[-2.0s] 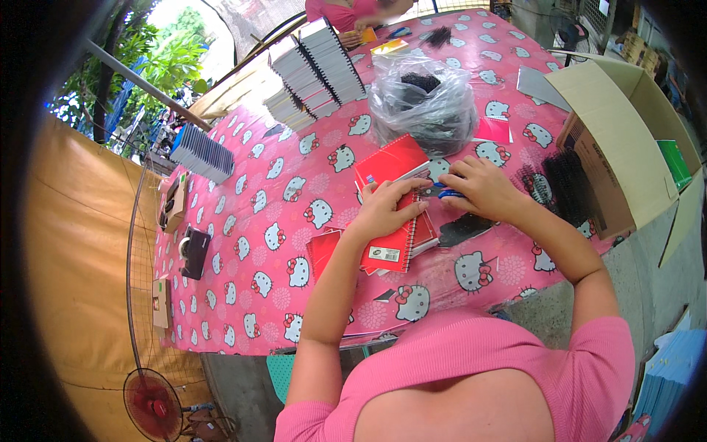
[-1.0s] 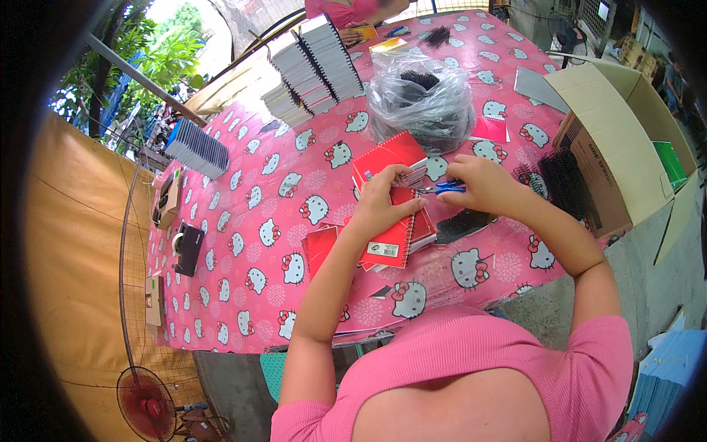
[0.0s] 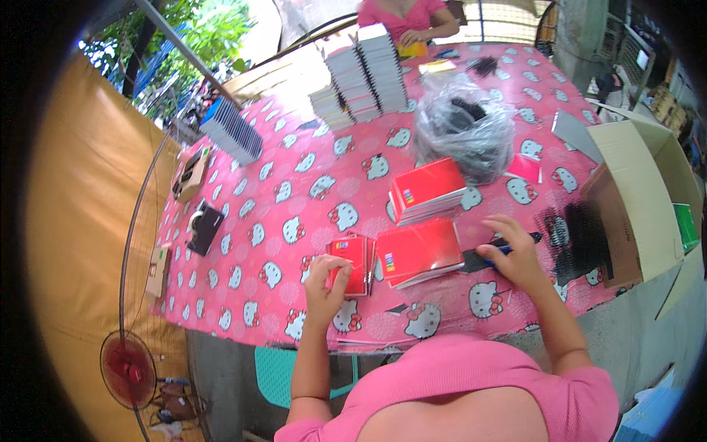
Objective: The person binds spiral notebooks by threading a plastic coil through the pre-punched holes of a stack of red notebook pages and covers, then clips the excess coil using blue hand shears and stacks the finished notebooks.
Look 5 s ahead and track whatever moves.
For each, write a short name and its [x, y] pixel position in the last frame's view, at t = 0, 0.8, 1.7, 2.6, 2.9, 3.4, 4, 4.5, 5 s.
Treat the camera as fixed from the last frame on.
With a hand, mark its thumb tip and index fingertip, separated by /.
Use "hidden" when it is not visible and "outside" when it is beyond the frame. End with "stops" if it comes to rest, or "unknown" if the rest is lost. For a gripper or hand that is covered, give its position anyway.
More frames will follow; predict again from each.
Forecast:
blue-handled shears: [493, 253] [491, 274] stops
black spiral coil: hidden hidden [550, 222] [460, 224] [459, 236] [447, 233] [441, 234] [439, 237] [429, 230]
left hand: [358, 273]/[353, 263] [432, 232]/[426, 217] [437, 241]/[436, 227] [441, 239]/[439, 230] [443, 239]/[440, 229] [439, 240]/[434, 236] [437, 242]/[434, 234] [444, 242]/[434, 212] [433, 236]/[425, 203]
right hand: [479, 253]/[486, 223] [473, 117]/[477, 99] [544, 221]/[548, 219] [458, 228]/[456, 215] [462, 237]/[458, 226] [456, 236]/[459, 224] [448, 229]/[458, 229] [455, 253]/[461, 230] [450, 254]/[454, 240]

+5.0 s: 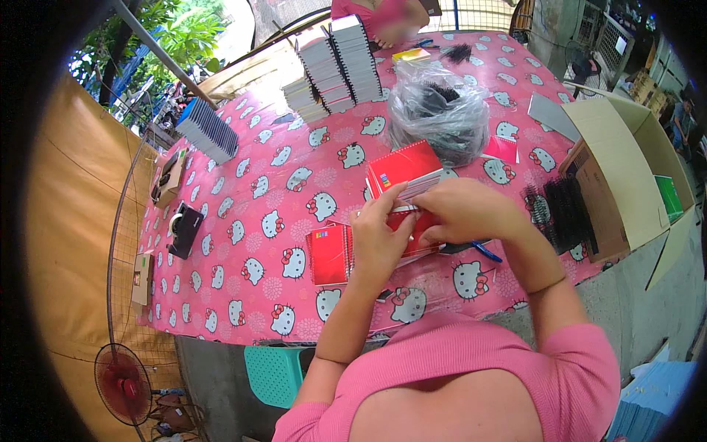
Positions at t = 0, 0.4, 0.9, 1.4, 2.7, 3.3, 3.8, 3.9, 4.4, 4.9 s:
blue-handled shears: [477, 246] [477, 246] [477, 246] hidden [463, 271] [461, 210] [458, 212] [458, 213] [461, 209] [454, 214]
red notebook: [411, 225] [400, 226] [394, 235] [405, 225] [402, 229] [402, 240] stops
black spiral coil: [409, 210] [396, 207] [387, 216] [400, 211] [424, 232] [419, 242] stops
left hand: [413, 217]/[403, 184] [395, 216]/[381, 190] [385, 226]/[370, 209] [383, 226]/[372, 209] [412, 265]/[412, 247] [440, 218]/[444, 193] [440, 219]/[440, 192] [439, 219]/[439, 191] stops
right hand: [432, 233]/[435, 219] [421, 234]/[425, 212] [407, 247]/[417, 223] [425, 227]/[424, 201] [460, 274]/[450, 260] [458, 218]/[458, 195] [454, 223]/[468, 205] [457, 225]/[469, 208] [460, 220]/[465, 199] [456, 215]/[468, 211]

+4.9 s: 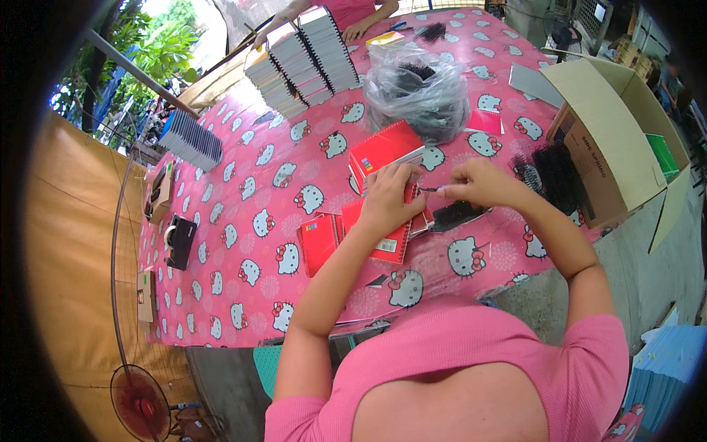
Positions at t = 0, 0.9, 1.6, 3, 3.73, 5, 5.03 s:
blue-handled shears: [440, 190] [465, 217] [466, 222] stops
red notebook: [391, 224] [317, 251] stops
red notebook: hidden [391, 214] [392, 213] [391, 207] [392, 209] [395, 200] [396, 199]
black spiral coil: [408, 225] [331, 246] stops
black spiral coil: hidden hidden hidden [424, 190] [411, 191] [394, 189] [391, 190]
left hand: [422, 197]/[418, 170] [293, 222]/[291, 208] [392, 186]/[384, 176] [405, 196]/[396, 188] [402, 203]/[391, 191] [400, 198]/[380, 170] [397, 197]/[377, 168]
right hand: [443, 191]/[456, 187] [463, 228]/[469, 202] [418, 37]/[419, 32] [430, 195]/[425, 184] [411, 192]/[420, 183] [410, 213]/[405, 187] [409, 213]/[401, 188]

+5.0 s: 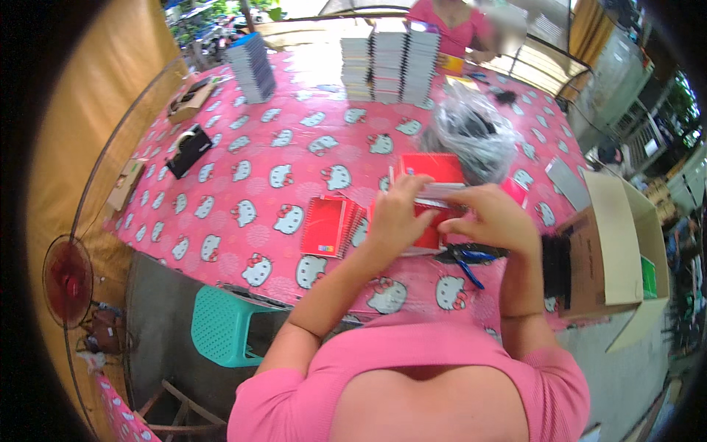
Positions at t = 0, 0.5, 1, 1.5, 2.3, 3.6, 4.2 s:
blue-handled shears: [466, 261] [466, 261] [466, 261] [466, 261] [452, 260] [472, 223] [480, 221]
black spiral coil: [435, 203] [436, 202] [424, 201] [430, 199] [448, 217] [436, 238] [437, 236]
left hand: [433, 212]/[431, 180] [437, 210]/[437, 172] [414, 206]/[408, 183] [413, 206]/[410, 187] [430, 238]/[426, 230] [448, 228]/[462, 205] [449, 227]/[459, 195]
right hand: [441, 230]/[443, 206] [437, 233]/[445, 213] [425, 229]/[432, 206] [430, 217]/[435, 186] [450, 269]/[463, 247] [468, 232]/[476, 210] [473, 228]/[487, 216]

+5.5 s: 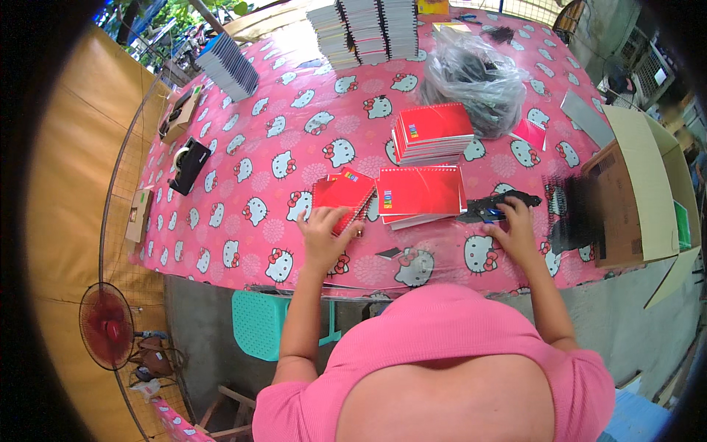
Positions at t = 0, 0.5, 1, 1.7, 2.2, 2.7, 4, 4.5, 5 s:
red notebook: [420, 190] [420, 190] [420, 190] [421, 181] [427, 187] [427, 179] [429, 188] [434, 184] [435, 182]
black spiral coil: hidden hidden hidden [556, 191] [478, 175] [468, 163] [456, 174] [450, 169] [444, 164]
left hand: [353, 218]/[349, 209] [412, 193]/[404, 158] [357, 212]/[345, 198] [431, 172]/[425, 161] [448, 178]/[439, 167] [446, 170]/[437, 157] [455, 182]/[446, 166] [452, 178]/[443, 149] [444, 178]/[436, 142]
right hand: [489, 223]/[503, 199] [469, 119]/[466, 109] [512, 77]/[520, 66] [558, 185]/[563, 178] [483, 180]/[480, 164] [471, 169]/[467, 161] [480, 173]/[482, 158] [457, 189]/[457, 170] [449, 195]/[452, 170]

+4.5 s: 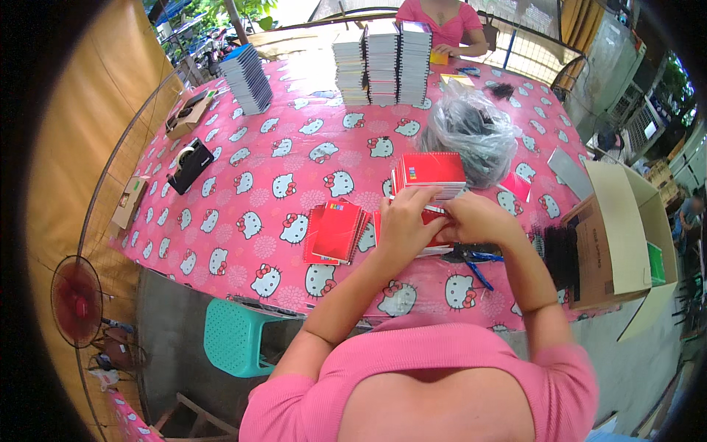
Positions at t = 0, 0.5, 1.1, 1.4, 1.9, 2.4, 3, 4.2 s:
blue-handled shears: [476, 264] [476, 264] [476, 264] [476, 264] [476, 264] [475, 261] [449, 263] [469, 219]
red notebook: [422, 223] [423, 221] [411, 223] [420, 223] [417, 225] [426, 204] [418, 218] [414, 235]
black spiral coil: [437, 210] [432, 206] [404, 202] [413, 205] [414, 208] [433, 200] [436, 224] [428, 241]
left hand: [438, 219]/[433, 193] [431, 218]/[428, 185] [403, 211]/[397, 191] [402, 216]/[398, 196] [404, 214]/[402, 199] [414, 216]/[411, 204] [417, 247]/[418, 237] [451, 229]/[456, 206]
right hand: [442, 228]/[444, 212] [434, 234]/[438, 212] [413, 228]/[421, 206] [412, 233]/[416, 211] [424, 223]/[430, 198] [472, 249]/[487, 221] [449, 275]/[457, 248] [462, 228]/[470, 208]

